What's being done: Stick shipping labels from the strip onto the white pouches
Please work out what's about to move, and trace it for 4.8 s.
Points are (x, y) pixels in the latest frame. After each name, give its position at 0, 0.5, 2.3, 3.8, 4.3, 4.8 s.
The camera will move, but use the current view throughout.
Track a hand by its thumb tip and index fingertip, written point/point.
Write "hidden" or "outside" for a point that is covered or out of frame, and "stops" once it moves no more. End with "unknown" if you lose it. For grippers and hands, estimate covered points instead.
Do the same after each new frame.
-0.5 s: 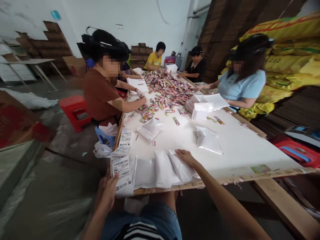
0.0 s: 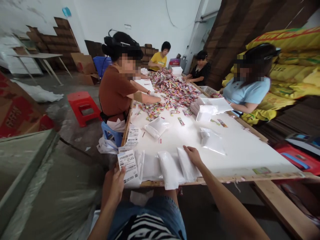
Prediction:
strip of shipping labels: (129, 167) (130, 160) hidden (128, 155) stops
white pouch: (188, 165) (185, 165) (185, 165) (194, 161) stops
white pouch: (213, 141) (213, 141) (213, 141) (213, 141) (213, 139) (192, 134)
shipping label: (130, 173) (137, 166) (146, 162) stops
shipping label: hidden hidden (155, 173) (173, 165) stops
left hand: (127, 166)/(129, 166) (133, 173)/(133, 166) unknown
right hand: (184, 146)/(185, 154) (148, 163)/(148, 150) (177, 162)/(174, 165) (203, 144)/(202, 145) (205, 143)/(213, 145) (192, 141)/(193, 145)

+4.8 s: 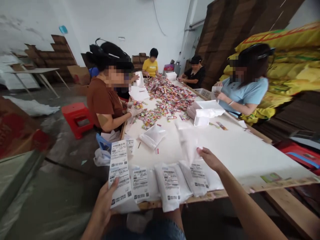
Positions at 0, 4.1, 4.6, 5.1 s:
white pouch: (153, 136) (177, 184) (180, 179) (180, 179)
white pouch: hidden (239, 166) (241, 158) (211, 139)
right hand: (190, 152)/(192, 156) (174, 175)/(174, 165) (232, 158)/(239, 164) (225, 146)/(224, 147)

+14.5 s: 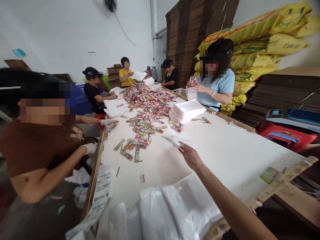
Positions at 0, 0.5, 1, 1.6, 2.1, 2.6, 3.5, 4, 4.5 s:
white pouch: (158, 215) (158, 215) (158, 215) (158, 215) (158, 215) (158, 215) (158, 215) (164, 214) (159, 214)
white pouch: (193, 205) (193, 205) (193, 205) (193, 205) (193, 205) (193, 205) (204, 214) (196, 208) (194, 210)
white pouch: (178, 141) (154, 171) stops
shipping label: hidden hidden hidden outside outside outside (162, 210) (160, 210) (154, 208)
right hand: (181, 144)/(179, 142) outside outside outside/(119, 218) outside outside (178, 211)/(178, 195) (185, 192)/(183, 182) (146, 231)/(155, 194)

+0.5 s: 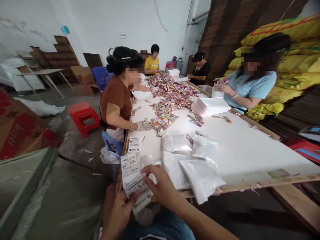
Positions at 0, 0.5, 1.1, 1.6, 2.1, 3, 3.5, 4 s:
strip of shipping labels: (132, 173) (129, 181) (126, 188) (132, 177) (136, 179) (124, 179) (149, 174) (138, 174)
white pouch: (175, 170) (175, 170) (175, 170) (175, 170) (175, 170) (175, 170) (181, 167) (177, 167)
white pouch: (202, 178) (202, 178) (202, 178) (202, 178) (202, 178) (210, 178) (207, 170) (205, 170)
shipping label: (139, 193) (130, 200) (149, 174) (153, 172) stops
shipping label: hidden hidden (128, 191) (138, 191) (140, 196) (178, 167) (178, 166) (173, 164)
right hand: (148, 180)/(144, 170) (152, 180)/(150, 183) (147, 192)/(148, 162) (144, 204)/(143, 185) (150, 206)/(145, 205) (191, 169)/(193, 161) (200, 158)/(199, 153) (167, 173)/(175, 156)

